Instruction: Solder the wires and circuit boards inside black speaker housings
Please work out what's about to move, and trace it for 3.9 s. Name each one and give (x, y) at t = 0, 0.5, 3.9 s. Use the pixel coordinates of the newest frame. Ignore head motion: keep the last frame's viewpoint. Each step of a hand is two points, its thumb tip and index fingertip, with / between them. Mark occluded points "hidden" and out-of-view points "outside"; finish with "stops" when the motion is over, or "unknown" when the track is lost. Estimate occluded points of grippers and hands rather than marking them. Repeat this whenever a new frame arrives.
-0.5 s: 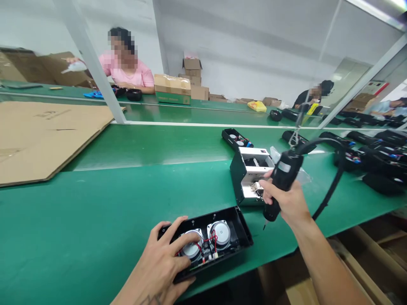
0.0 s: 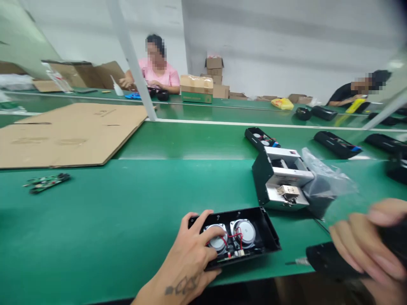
black electric screwdriver: (309, 204) (281, 252) (303, 184)
black speaker housing: (233, 237) (225, 240) (220, 134)
left hand: (224, 275)/(216, 262) (225, 273)/(219, 263) (214, 143)/(221, 142)

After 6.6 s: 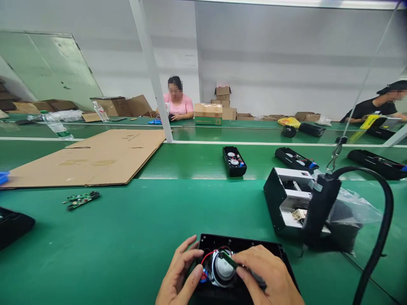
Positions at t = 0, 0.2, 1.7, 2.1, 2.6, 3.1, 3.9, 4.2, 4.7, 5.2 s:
black speaker housing: (242, 269) (239, 269) (248, 282) (248, 281) (248, 279) (247, 279) (245, 280) (247, 282) (247, 273) (239, 259)
green circuit board with wires: (233, 263) (238, 261) hidden hidden hidden (237, 304) (236, 303) outside (234, 295) hidden
left hand: (198, 265)/(202, 258) (210, 271)/(207, 244) outside outside outside outside/(223, 293) outside/(231, 295) outside/(225, 301) outside/(233, 295) (230, 287)/(217, 275)
right hand: (241, 266)/(230, 264) (250, 265)/(239, 266) unknown

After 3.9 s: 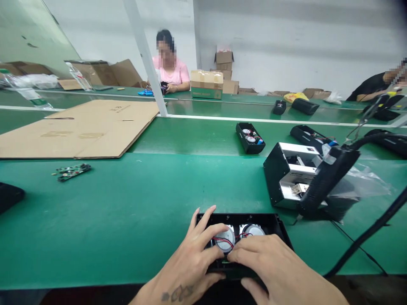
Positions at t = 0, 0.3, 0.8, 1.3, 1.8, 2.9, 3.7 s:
black electric screwdriver: (328, 180) (328, 180) (328, 180) (328, 180) (328, 180) (345, 192) outside
black speaker housing: (242, 245) (244, 246) (244, 238) (237, 226) (241, 225) (240, 240) (240, 234)
green circuit board with wires: (230, 260) (228, 265) (229, 254) hidden hidden (238, 253) (238, 253)
left hand: (216, 269)/(227, 255) (215, 266)/(220, 260) (219, 267)/(229, 255) (227, 250)/(214, 240) (229, 250)/(219, 239) (227, 270)/(218, 257) (238, 260)/(227, 252)
right hand: (247, 279)/(228, 268) (237, 267)/(229, 268) (242, 264)/(225, 256) (238, 240)/(233, 239) (231, 242)/(222, 227) (308, 187)/(317, 180) (342, 155)/(356, 158)

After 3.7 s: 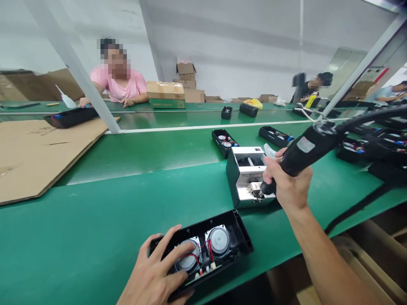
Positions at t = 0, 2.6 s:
black speaker housing: (200, 252) (190, 253)
left hand: (198, 285)/(185, 281) (181, 293)/(174, 271)

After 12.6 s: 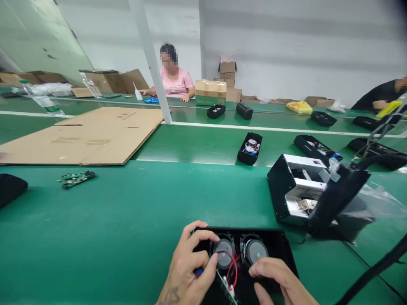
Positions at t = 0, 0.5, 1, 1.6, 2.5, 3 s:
black speaker housing: (242, 263) (241, 266) (243, 256) (243, 251) (237, 233) (240, 233)
green circuit board with wires: (226, 286) (250, 263) (230, 270) (228, 267) hidden hidden
left hand: (209, 251)/(202, 277) (206, 267)/(207, 272) (219, 301)/(216, 264) (218, 280)/(228, 267) (228, 261)/(213, 244) (229, 261)/(216, 249)

